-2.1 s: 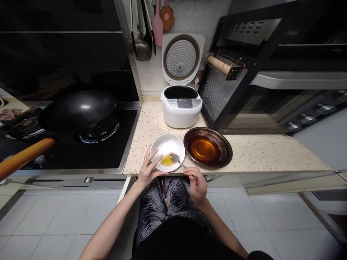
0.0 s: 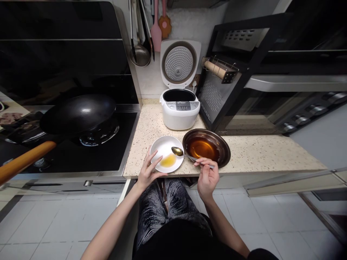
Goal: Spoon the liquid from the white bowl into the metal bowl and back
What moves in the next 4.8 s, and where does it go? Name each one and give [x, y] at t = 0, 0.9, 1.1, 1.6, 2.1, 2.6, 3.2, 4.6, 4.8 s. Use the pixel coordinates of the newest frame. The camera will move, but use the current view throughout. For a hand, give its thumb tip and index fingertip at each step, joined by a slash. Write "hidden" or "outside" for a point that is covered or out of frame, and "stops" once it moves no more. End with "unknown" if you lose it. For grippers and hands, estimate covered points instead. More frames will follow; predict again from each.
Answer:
metal spoon: [189, 157] [205, 153] [203, 155] [200, 155] [202, 158] [182, 164] [181, 165] [187, 159] [194, 155]
right hand: [207, 164]/[202, 165] [217, 164]/[213, 164] [208, 169]/[203, 167] [202, 170]/[195, 168] [214, 173]/[210, 171] [190, 174]/[184, 174] [194, 168]/[188, 170] [204, 165]/[200, 166] [212, 162]/[207, 163]

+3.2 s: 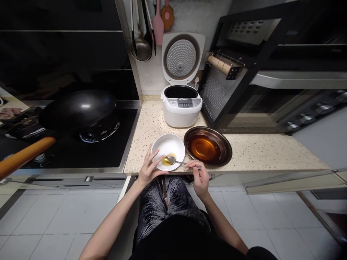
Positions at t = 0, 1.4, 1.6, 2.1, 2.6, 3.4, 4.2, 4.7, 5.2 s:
metal spoon: [182, 163] [188, 157] [196, 153] [207, 151] [201, 153] [190, 160] [186, 162] [181, 163] [179, 162]
right hand: [195, 166]/[189, 168] [206, 163]/[201, 164] [214, 161]/[209, 162] [220, 161]/[216, 160] [203, 168]/[197, 165] [203, 170]/[198, 169] [196, 167]/[190, 168] [194, 165]/[189, 167] [193, 165]/[189, 167]

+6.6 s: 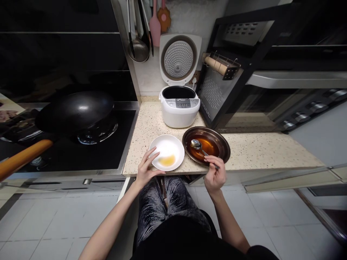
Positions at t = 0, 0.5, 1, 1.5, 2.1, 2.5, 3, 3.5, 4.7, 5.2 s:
metal spoon: [204, 152] [200, 154] [199, 157] [185, 162] [182, 163] [177, 165] [183, 159] [204, 152] [199, 153] [199, 156]
right hand: [212, 164]/[207, 161] [201, 168]/[195, 163] [213, 170]/[208, 168] [194, 171]/[188, 169] [195, 167]/[189, 167] [192, 167]/[187, 168] [201, 165]/[196, 166] [222, 161]/[217, 160] [200, 168]/[195, 164] [204, 171]/[201, 168]

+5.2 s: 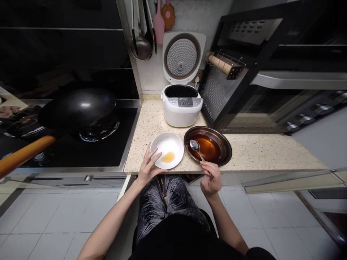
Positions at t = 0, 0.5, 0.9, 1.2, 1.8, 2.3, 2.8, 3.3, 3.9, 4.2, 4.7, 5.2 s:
metal spoon: [201, 155] [182, 161] [184, 160] [187, 160] [183, 161] [179, 162] [198, 154] [205, 155] [202, 155] [205, 155] [186, 159] [183, 162]
left hand: [166, 170]/[161, 153] [166, 171]/[161, 154] [167, 171]/[162, 155] [167, 171]/[163, 155] [166, 171]/[166, 152] [164, 169]/[160, 150] [162, 164]/[155, 147] [162, 164]/[155, 147] [162, 164]/[155, 148] [163, 166]/[156, 148] [164, 170]/[158, 151] [165, 173]/[159, 155]
right hand: [206, 171]/[202, 167] [190, 170]/[184, 168] [192, 167]/[185, 166] [195, 165]/[189, 165] [196, 163]/[191, 164] [193, 165]/[189, 165] [216, 162]/[211, 161] [213, 167]/[209, 164] [205, 169]/[200, 164] [212, 169]/[209, 165] [196, 169]/[190, 168] [192, 168]/[185, 168]

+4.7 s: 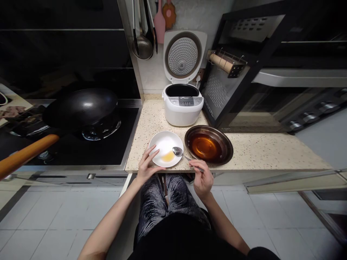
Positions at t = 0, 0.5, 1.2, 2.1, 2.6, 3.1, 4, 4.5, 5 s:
metal spoon: [187, 157] [184, 160] [184, 161] [187, 156] [206, 150] [204, 153] [204, 156] [185, 162] [185, 163]
left hand: [165, 169]/[159, 150] [166, 171]/[160, 154] stops
right hand: [197, 168]/[191, 166] [192, 167]/[186, 166] [196, 163]/[191, 163] [205, 161]/[200, 160] [225, 158]/[220, 156] [209, 165]/[204, 160] [217, 172]/[213, 167] [194, 170]/[187, 168] [194, 167]/[188, 166]

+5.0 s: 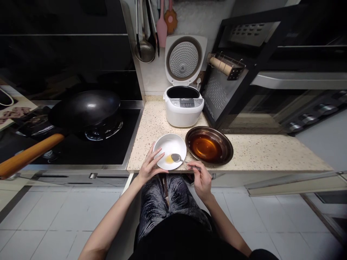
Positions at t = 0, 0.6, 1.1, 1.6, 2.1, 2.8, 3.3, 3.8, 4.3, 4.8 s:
metal spoon: [185, 162] [186, 160] [180, 163] [196, 155] [206, 152] [201, 152] [206, 156] [186, 163] [185, 160] [180, 163]
right hand: [195, 167]/[188, 165] [198, 163]/[192, 163] [194, 165]/[190, 165] [213, 160]/[208, 159] [218, 162]/[214, 158] [204, 168]/[198, 163] [215, 171]/[212, 166] [193, 173]/[186, 168] [197, 163]/[190, 164] [195, 163]/[191, 164]

